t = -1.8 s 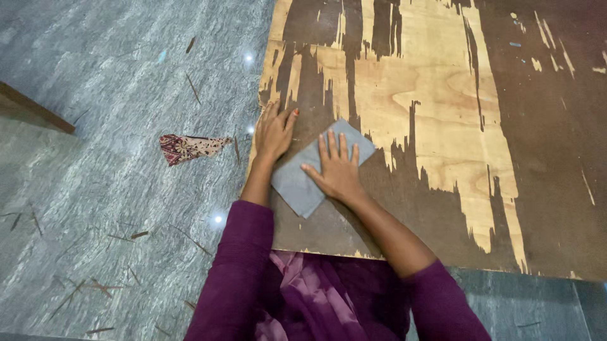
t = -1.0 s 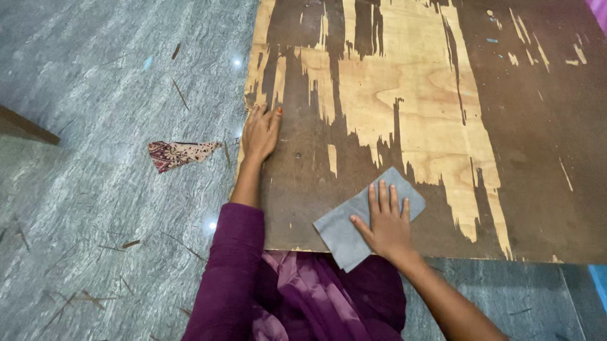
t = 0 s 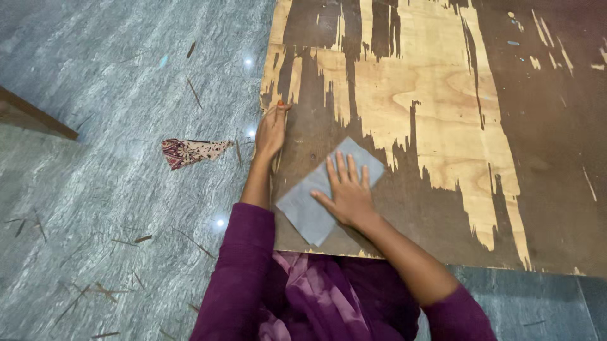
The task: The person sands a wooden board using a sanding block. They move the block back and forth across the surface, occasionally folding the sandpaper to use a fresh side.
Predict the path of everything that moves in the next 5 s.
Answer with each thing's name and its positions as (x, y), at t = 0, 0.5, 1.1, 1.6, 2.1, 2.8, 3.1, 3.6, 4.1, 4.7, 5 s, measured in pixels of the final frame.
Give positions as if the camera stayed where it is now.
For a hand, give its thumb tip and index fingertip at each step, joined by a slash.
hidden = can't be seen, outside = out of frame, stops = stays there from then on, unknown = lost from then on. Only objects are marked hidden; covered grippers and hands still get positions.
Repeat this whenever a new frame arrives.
folded gray sandpaper sheet: (330, 191) (340, 202) (322, 143) (403, 223) (393, 157) (326, 191) (299, 131) (328, 228) (298, 139) (320, 228) (320, 178)
right hand: (313, 190)/(332, 157) (323, 201)/(344, 168) (305, 140)/(323, 115) (384, 219)/(411, 191) (375, 150)/(404, 132) (310, 193)/(328, 158) (279, 137)/(295, 106) (313, 236)/(319, 195) (279, 144)/(293, 114) (308, 243)/(306, 202) (301, 181)/(314, 147)

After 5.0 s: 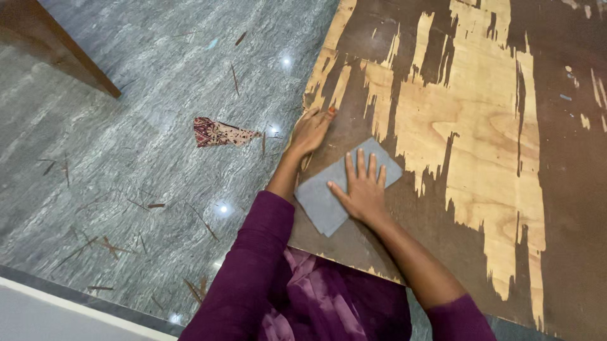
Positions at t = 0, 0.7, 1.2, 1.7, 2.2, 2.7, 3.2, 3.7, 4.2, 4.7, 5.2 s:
folded gray sandpaper sheet: (348, 186) (350, 180) (357, 193) (357, 135) (384, 235) (349, 145) (345, 177) (350, 156) (343, 156) (324, 220) (347, 151)
left hand: (331, 113)/(330, 112) (332, 115)/(329, 111) (334, 116)/(330, 112) (333, 123)/(333, 119) (339, 121)/(334, 118) (336, 116)/(332, 108) (331, 108)/(328, 98) (328, 113)/(326, 109) (323, 105)/(329, 106) (311, 96)/(323, 101) (329, 116)/(328, 113)
right hand: (329, 184)/(349, 154) (337, 180)/(352, 152) (335, 188)/(361, 162) (337, 131)/(357, 109) (364, 232)/(384, 201) (330, 139)/(346, 117) (331, 172)/(342, 147) (330, 149)/(356, 126) (325, 157)/(341, 128) (305, 231)/(301, 192) (331, 146)/(347, 120)

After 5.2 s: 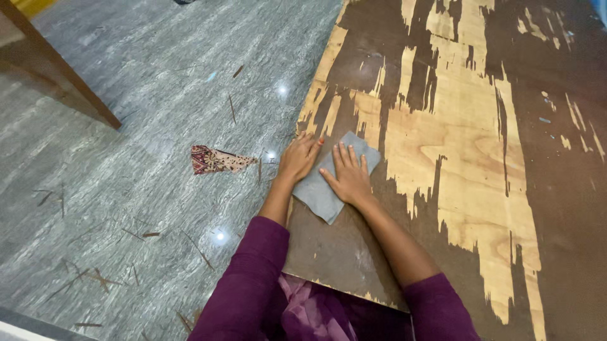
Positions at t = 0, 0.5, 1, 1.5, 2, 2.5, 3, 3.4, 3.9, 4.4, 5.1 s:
folded gray sandpaper sheet: (337, 177) (337, 237) (343, 170) (358, 240) (336, 171) (371, 222) (333, 223) (354, 192) (335, 222) (356, 188) (332, 171)
right hand: (321, 172)/(335, 147) (322, 230)/(332, 197) (330, 161)/(344, 140) (342, 229)/(356, 200) (320, 162)/(335, 139) (355, 211)/(378, 187) (320, 217)/(328, 187) (342, 182)/(356, 161) (323, 213)/(330, 186) (344, 179)/(359, 156) (316, 165)/(328, 143)

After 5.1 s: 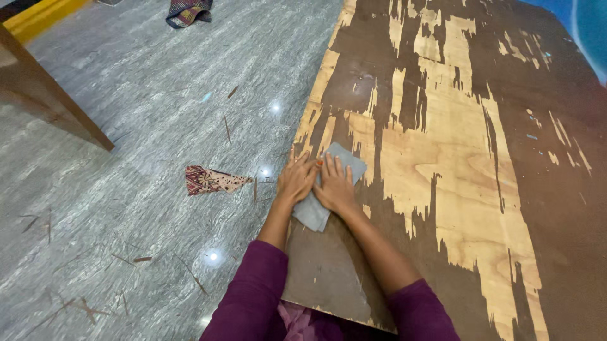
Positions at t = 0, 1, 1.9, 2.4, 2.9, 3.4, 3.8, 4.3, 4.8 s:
folded gray sandpaper sheet: (327, 187) (336, 259) (350, 261) (330, 198) (350, 252) (324, 213) (326, 226) (326, 222) (324, 207)
left hand: (318, 165)/(318, 159) (317, 161)/(314, 160) (316, 157)/(308, 152) (314, 158)/(307, 153) (315, 160)/(312, 158) (315, 163)/(312, 161) (314, 163)/(312, 161) (315, 161)/(310, 156) (314, 161)/(308, 157)
right hand: (311, 181)/(324, 159) (319, 252)/(338, 220) (333, 251)/(352, 220) (313, 191)/(329, 167) (334, 243)/(351, 211) (305, 206)/(320, 179) (306, 223)/(324, 190) (302, 222)/(321, 187) (305, 198)/(321, 172)

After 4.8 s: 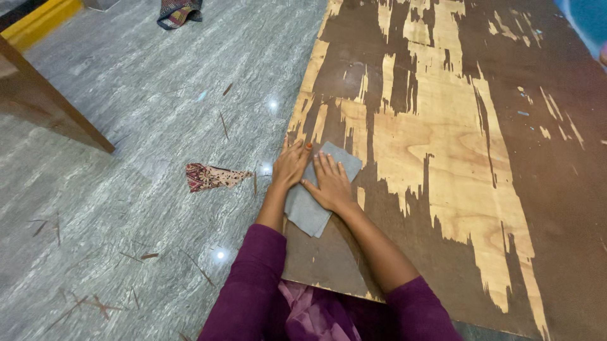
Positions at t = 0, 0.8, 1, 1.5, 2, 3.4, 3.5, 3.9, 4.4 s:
folded gray sandpaper sheet: (322, 189) (334, 197) (332, 167) (339, 211) (341, 221) (339, 213) (334, 196) (330, 175) (354, 243)
right hand: (302, 182)/(317, 156) (312, 187)/(336, 164) (313, 154)/(338, 139) (320, 203)/(341, 175) (321, 211)/(344, 184) (320, 205)/(341, 178) (315, 186)/(336, 163) (312, 170)/(325, 148) (329, 231)/(349, 201)

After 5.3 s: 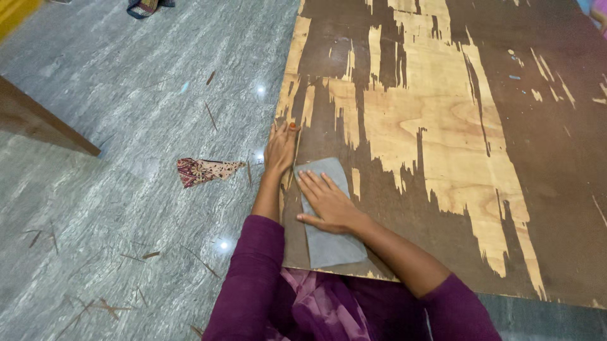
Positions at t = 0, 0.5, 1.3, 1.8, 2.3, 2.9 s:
folded gray sandpaper sheet: (329, 212) (342, 177) (345, 228) (329, 159) (339, 230) (360, 233)
left hand: (292, 126)/(298, 126) (294, 126)/(299, 127) (291, 124)/(299, 126) (291, 124)/(299, 126) (291, 124)/(299, 126) (370, 159)/(380, 149)
right hand: (299, 215)/(302, 176) (317, 167)/(331, 140) (315, 227)/(314, 192) (302, 153)/(317, 124) (315, 242)/(305, 200) (325, 235)/(332, 194)

